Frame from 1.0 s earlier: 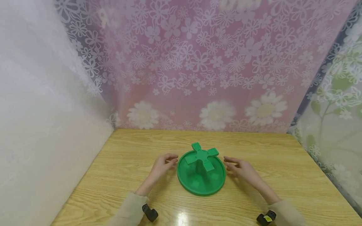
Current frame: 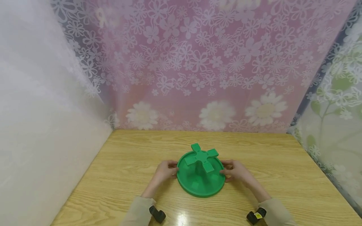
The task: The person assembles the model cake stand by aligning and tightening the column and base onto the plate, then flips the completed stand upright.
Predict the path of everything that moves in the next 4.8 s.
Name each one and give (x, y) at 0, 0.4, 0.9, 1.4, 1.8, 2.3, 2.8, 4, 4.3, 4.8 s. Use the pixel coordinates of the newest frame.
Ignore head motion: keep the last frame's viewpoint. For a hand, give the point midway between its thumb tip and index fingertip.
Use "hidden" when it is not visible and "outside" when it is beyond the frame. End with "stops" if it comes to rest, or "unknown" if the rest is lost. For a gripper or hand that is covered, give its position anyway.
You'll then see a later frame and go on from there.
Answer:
green model cake stand: (201, 171) (201, 171) (202, 167) (202, 162) (200, 159) (200, 156) (200, 153) (206, 143) (205, 148) (204, 153)
left hand: (183, 166) (183, 168) (183, 164) (183, 159) (181, 156) (180, 154) (179, 151) (184, 147) stops
right hand: (223, 167) (224, 168) (225, 163) (226, 157) (227, 153) (225, 153) (227, 152) (235, 147) stops

